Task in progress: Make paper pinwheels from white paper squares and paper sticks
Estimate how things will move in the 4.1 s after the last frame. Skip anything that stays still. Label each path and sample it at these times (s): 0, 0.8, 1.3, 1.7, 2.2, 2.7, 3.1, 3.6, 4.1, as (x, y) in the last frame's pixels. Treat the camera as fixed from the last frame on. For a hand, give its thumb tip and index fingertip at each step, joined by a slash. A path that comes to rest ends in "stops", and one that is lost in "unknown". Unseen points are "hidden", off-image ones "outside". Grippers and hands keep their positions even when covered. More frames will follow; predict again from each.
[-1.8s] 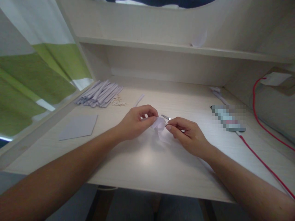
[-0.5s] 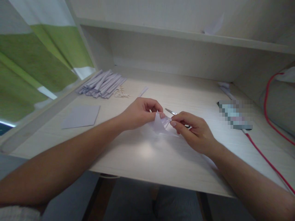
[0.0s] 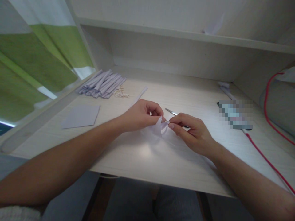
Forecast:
white paper pinwheel head: (160, 126) (161, 130) (161, 130) (161, 130) (164, 118) (166, 115) (168, 119) (167, 123) (167, 125)
left hand: (165, 121)/(162, 121) (164, 126)/(162, 125) (165, 127)/(162, 126) (165, 127)/(162, 124) (157, 100)/(155, 99) (160, 110)/(160, 109) (163, 114)/(165, 116) (165, 116)/(165, 118) (165, 120)/(165, 122)
right hand: (170, 125)/(168, 127) (167, 128)/(167, 130) (167, 129)/(167, 125) (167, 130)/(166, 126) (170, 122)/(172, 120) (172, 120)/(173, 119) (173, 119)/(175, 118) (172, 122)/(173, 121) (171, 124)/(172, 123)

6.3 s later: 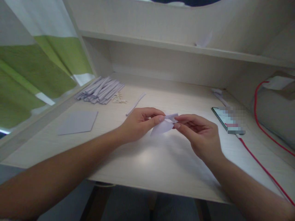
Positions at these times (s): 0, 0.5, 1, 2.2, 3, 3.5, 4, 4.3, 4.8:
white paper pinwheel head: (166, 123) (169, 123) (170, 122) (171, 125) (173, 130) (173, 131) (175, 130) (175, 130) (172, 127)
left hand: (166, 118)/(167, 121) (163, 120)/(167, 115) (165, 118)/(163, 118) (167, 123)/(167, 123) (170, 128)/(173, 128) (171, 129)/(173, 129) (170, 129)/(172, 128) (170, 129)/(172, 129) (167, 127)/(170, 128)
right hand: (174, 125)/(176, 120) (176, 126)/(173, 124) (174, 124)/(174, 124) (173, 128)/(173, 129) (173, 130)/(173, 127) (173, 132)/(174, 127) (174, 132)/(174, 128) (174, 131)/(175, 130) (171, 130)/(177, 127)

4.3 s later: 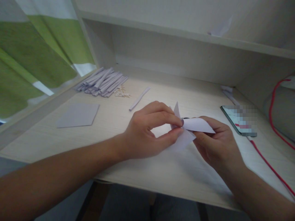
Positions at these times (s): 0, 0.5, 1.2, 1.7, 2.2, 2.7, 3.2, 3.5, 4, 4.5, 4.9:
white paper pinwheel head: (186, 129) (184, 125) (182, 122) (181, 123) (184, 126) (183, 126) (183, 126) (182, 126) (183, 122) (197, 112) (205, 109)
left hand: (182, 129)/(185, 128) (178, 125)/(181, 127) (176, 121)/(176, 122) (173, 124)/(176, 125) (174, 127)/(178, 128) (174, 128)/(178, 129) (174, 128)/(180, 129) (173, 127)/(178, 129) (177, 121)/(176, 123) (195, 108)/(192, 109) (190, 94)/(185, 95)
right hand: (185, 130)/(185, 129) (181, 129)/(188, 126) (180, 125)/(183, 124) (179, 126)/(181, 128) (176, 132)/(181, 130) (177, 132)/(179, 129) (175, 134)/(179, 131) (175, 133)/(178, 133) (179, 127)/(180, 127) (203, 115)/(194, 112) (213, 113)/(200, 111)

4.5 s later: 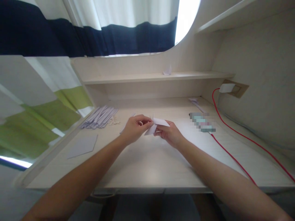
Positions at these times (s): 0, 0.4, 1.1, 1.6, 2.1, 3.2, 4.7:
white paper pinwheel head: (154, 124) (155, 122) (155, 121) (159, 85) (151, 83) (150, 81) (148, 87)
rolled white paper stick: (128, 123) (128, 121) (130, 117) (136, 90) (118, 83) (120, 87) (129, 89)
left hand: (152, 123)/(153, 123) (147, 116)/(147, 116) (134, 115)/(131, 112) (140, 89)/(143, 85) (127, 81)/(133, 79) (129, 80)/(137, 80) (137, 87)/(143, 89)
right hand: (155, 126)/(154, 125) (157, 123)/(156, 123) (156, 122)/(157, 124) (159, 88)/(161, 90) (151, 84)/(154, 86) (150, 86)/(154, 88) (147, 89)/(148, 88)

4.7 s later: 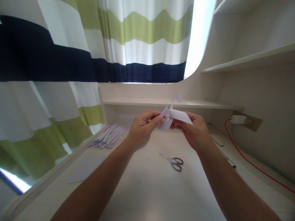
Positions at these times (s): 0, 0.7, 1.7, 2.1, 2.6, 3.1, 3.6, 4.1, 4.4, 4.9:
white paper pinwheel head: (171, 117) (172, 117) (171, 118) (169, 118) (163, 116) (153, 112) (152, 116) (148, 133) stops
rolled white paper stick: (156, 118) (157, 118) (162, 119) (170, 141) (168, 143) (164, 142) (166, 142) (170, 149) (172, 148) (171, 145)
left hand: (163, 117)/(167, 118) (164, 118)/(167, 119) (165, 120)/(167, 122) (166, 122)/(168, 124) (162, 120)/(163, 122) (152, 116)/(153, 120) (139, 104)/(148, 108) (150, 127)/(151, 126) (150, 131)/(149, 132) (151, 131)/(150, 133)
right hand: (171, 119)/(171, 118) (170, 119)/(171, 119) (170, 120)/(170, 121) (168, 118)/(168, 121) (168, 117)/(171, 122) (158, 134)/(157, 140) (159, 134)/(159, 139) (162, 147)/(165, 150) (163, 145)/(166, 149) (162, 144)/(163, 145)

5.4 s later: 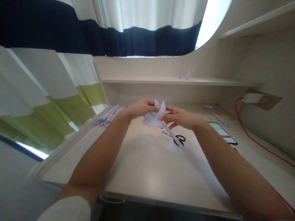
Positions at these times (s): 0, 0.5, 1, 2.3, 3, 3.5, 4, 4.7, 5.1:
white paper pinwheel head: (156, 115) (156, 113) (164, 105) (163, 101) (162, 91) (164, 93) (166, 93) (165, 94) (165, 95)
rolled white paper stick: (171, 132) (178, 128) (184, 123) (185, 122) (187, 105) (189, 104) stops
left hand: (160, 111)/(159, 113) (161, 107)/(158, 110) (159, 105)/(158, 102) (162, 103)/(162, 100) (162, 95)/(160, 95) (166, 96)/(163, 96) (168, 97)/(165, 96) (168, 97)/(165, 97) (170, 97)/(166, 97)
right hand: (160, 120)/(157, 113) (160, 120)/(161, 120) (167, 113)/(167, 112) (167, 109)/(166, 109) (168, 101)/(166, 102) (173, 99)/(173, 100) (174, 98)/(174, 98) (177, 96)/(176, 95) (175, 97)/(171, 96)

